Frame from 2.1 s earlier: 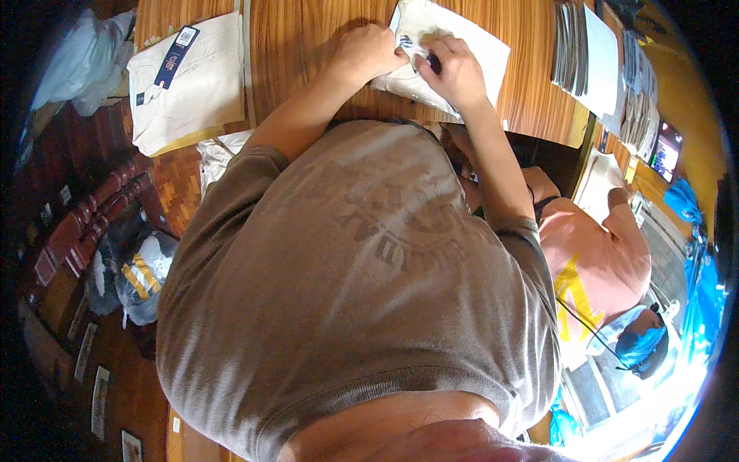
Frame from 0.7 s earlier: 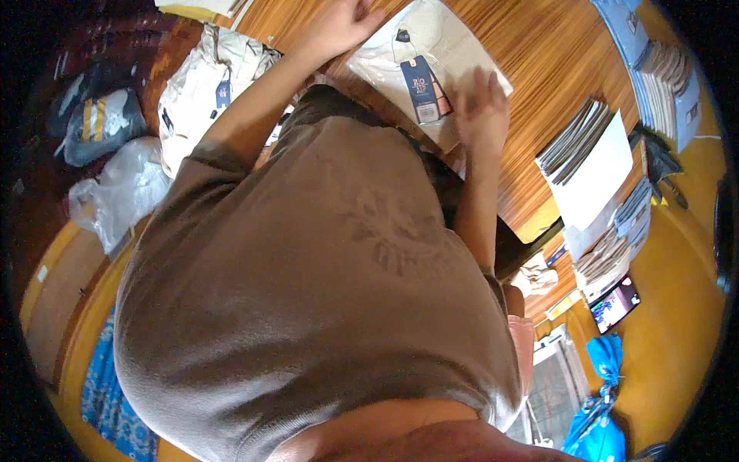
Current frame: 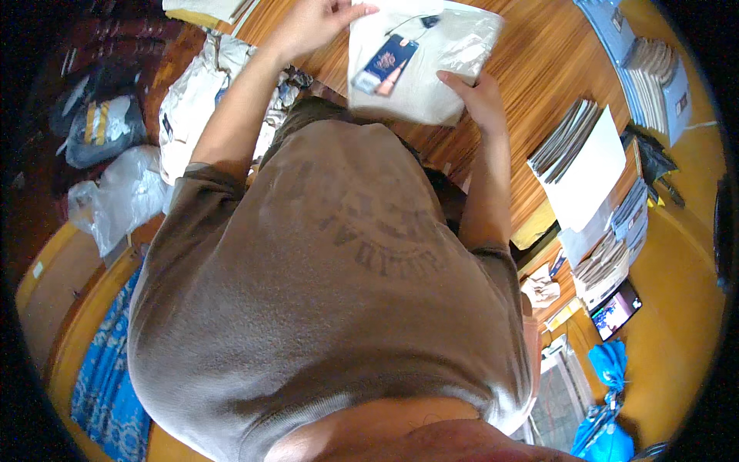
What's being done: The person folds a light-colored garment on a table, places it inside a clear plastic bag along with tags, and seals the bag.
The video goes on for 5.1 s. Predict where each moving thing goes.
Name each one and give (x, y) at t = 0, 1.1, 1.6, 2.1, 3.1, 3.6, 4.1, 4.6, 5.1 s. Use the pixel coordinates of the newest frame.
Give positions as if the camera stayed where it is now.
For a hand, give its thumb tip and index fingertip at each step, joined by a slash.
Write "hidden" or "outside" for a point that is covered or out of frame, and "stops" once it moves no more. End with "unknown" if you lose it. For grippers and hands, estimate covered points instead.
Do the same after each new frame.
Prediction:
folded cream garment with hang tags: (420, 62) (431, 81) (448, 71) (452, 63) (462, 45) (459, 39) (457, 42) (452, 48) (449, 51)
clear plastic bag: (423, 62) (430, 85) (450, 80) (444, 82) (455, 59) (458, 50) (456, 52) (450, 56) (448, 60)
left hand: (367, 9)/(367, 2) (450, 89)/(472, 99) (473, 77)/(496, 78) (426, 112)/(439, 97) (463, 94)/(496, 86) (469, 83)/(497, 71) (463, 86)/(489, 79) (453, 89)/(477, 86) (452, 91)/(476, 95)
right hand: (447, 73)/(457, 65) (463, 119)/(467, 119) (458, 174)/(468, 175) (435, 135)/(435, 131) (460, 104)/(455, 100) (478, 89)/(466, 89) (470, 79)/(463, 67) (449, 79)/(446, 81) (459, 85)/(464, 82)

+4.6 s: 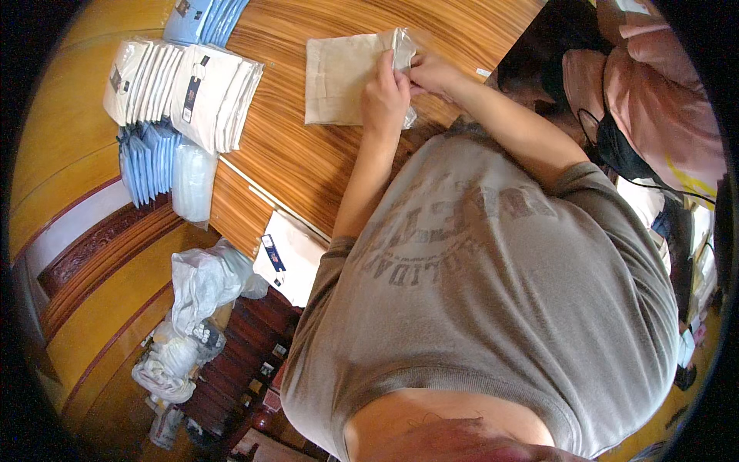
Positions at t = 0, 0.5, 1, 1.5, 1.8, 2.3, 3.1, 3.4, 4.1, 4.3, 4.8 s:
folded cream garment with hang tags: (358, 79) (362, 80) (386, 81) (399, 80) (410, 83) (409, 79) (420, 79) (419, 80) (432, 81) (438, 75) (429, 67)
clear plastic bag: (367, 79) (372, 80) (401, 66) (419, 86) (423, 86) (424, 83) (435, 82) (433, 83) (445, 84) (449, 78) (443, 70)
left hand: (400, 73)/(390, 53) (403, 74)/(399, 52) (315, 104)/(356, 86) (367, 102)/(386, 90) (356, 111)/(347, 122) (363, 82)/(338, 70) (365, 84)/(342, 71) (365, 84)/(343, 70) (366, 84)/(345, 72) (368, 81)/(350, 71) (360, 72)/(348, 60)
right hand: (392, 75)/(395, 75) (396, 65)/(392, 59) (396, 76)/(376, 68) (458, 118)/(432, 107) (463, 108)/(447, 71) (465, 87)/(433, 59) (447, 80)/(454, 59) (437, 81)/(445, 57) (468, 64)/(472, 62) (480, 64)/(482, 57) (462, 64)/(463, 53)

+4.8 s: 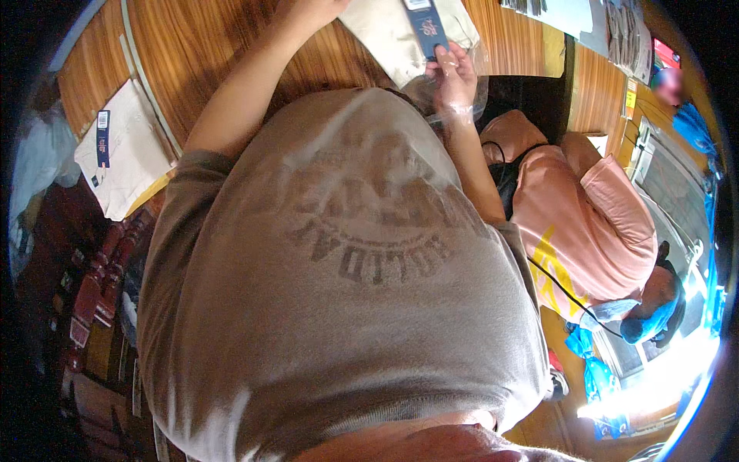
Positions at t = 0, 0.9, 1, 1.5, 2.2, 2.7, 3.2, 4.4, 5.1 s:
folded cream garment with hang tags: (412, 29) (370, 25) (365, 24) (377, 22) (387, 28) (403, 31) (408, 28) (388, 19) (357, 2)
clear plastic bag: (420, 40) (371, 28) (360, 25) (372, 21) (349, 11) (365, 13) (365, 13) (359, 10) outside
left hand: outside outside outside outside outside (444, 50)/(461, 21) (436, 35)/(469, 11) (452, 54)/(449, 42) (441, 62)/(441, 51)
right hand: (439, 50)/(446, 42) (437, 73)/(436, 69) (443, 68)/(443, 62) (425, 50)/(436, 51) (435, 48)/(443, 44) (443, 42)/(472, 28) (442, 59)/(467, 31) (417, 33)/(413, 25) (404, 41)/(403, 37)

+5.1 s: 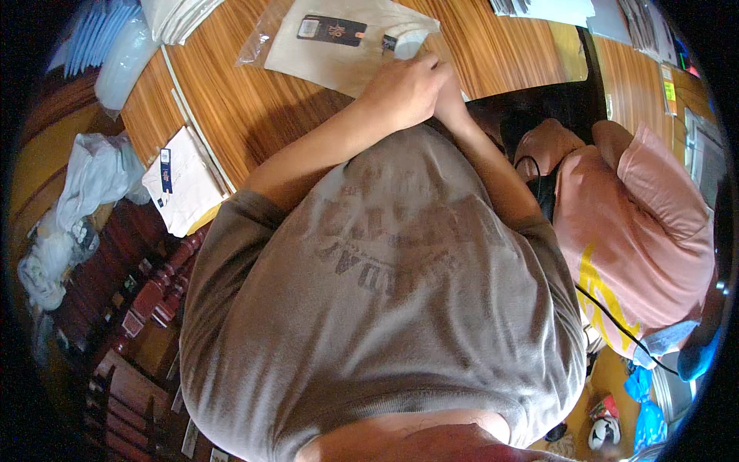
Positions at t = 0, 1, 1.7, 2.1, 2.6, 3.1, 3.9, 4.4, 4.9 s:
folded cream garment with hang tags: (352, 46) (333, 77) (333, 85) (279, 157) (290, 66) (290, 50) (314, 94) (314, 94) (300, 69)
clear plastic bag: (344, 44) (355, 76) (367, 87) (355, 139) (331, 52) (314, 60) (326, 91) (333, 103) (305, 66)
left hand: (440, 85)/(439, 74) (380, 131)/(381, 91) (380, 125)/(385, 113) (312, 102)/(310, 84) (331, 60)/(300, 36) (358, 65)/(348, 29) (327, 166)/(324, 161) (323, 174)/(320, 167) (264, 100)/(271, 98)
right hand: (412, 72)/(412, 69) (392, 86)/(406, 82) (415, 103)/(424, 111) (434, 116)/(445, 92) (378, 78)/(365, 85) (404, 81)/(398, 64) (407, 124)/(387, 93) (414, 105)/(408, 99) (335, 22)/(339, 25)

